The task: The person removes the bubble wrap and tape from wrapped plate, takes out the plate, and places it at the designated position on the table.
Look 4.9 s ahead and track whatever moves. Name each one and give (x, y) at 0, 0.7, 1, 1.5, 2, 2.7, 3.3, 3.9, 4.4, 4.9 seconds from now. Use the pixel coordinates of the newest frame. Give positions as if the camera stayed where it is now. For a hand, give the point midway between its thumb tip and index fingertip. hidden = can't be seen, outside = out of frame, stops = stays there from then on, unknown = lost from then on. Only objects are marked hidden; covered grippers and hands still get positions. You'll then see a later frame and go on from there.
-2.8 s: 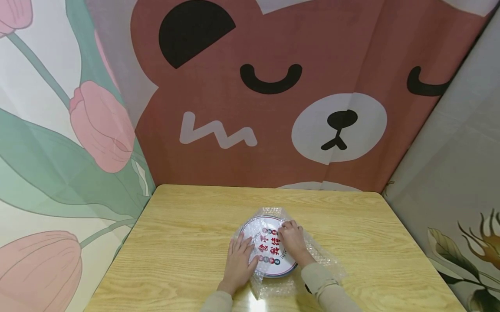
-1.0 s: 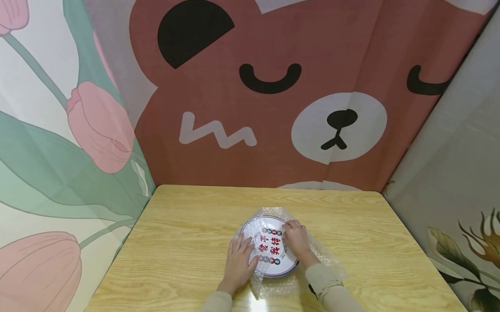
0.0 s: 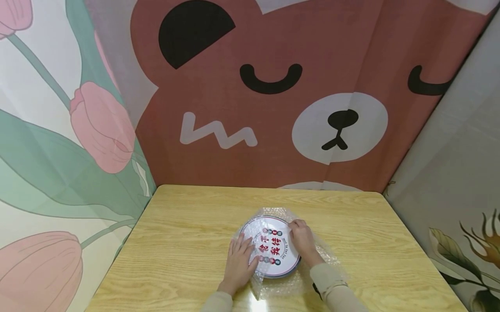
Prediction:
right hand: (293, 228) (294, 228) (295, 228) (298, 227) (300, 228) (302, 226) (302, 226) (303, 228) (307, 230) (307, 231)

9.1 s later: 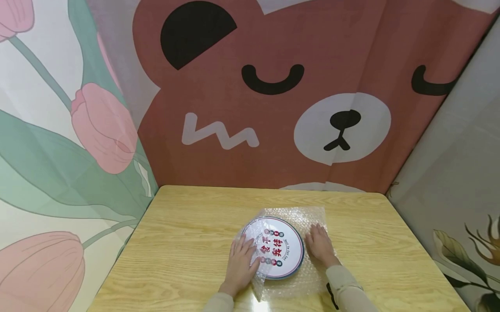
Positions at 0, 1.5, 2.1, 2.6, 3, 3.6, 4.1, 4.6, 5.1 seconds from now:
right hand: (313, 231) (311, 227) (306, 228) (302, 230) (298, 232) (293, 238) (290, 245) stops

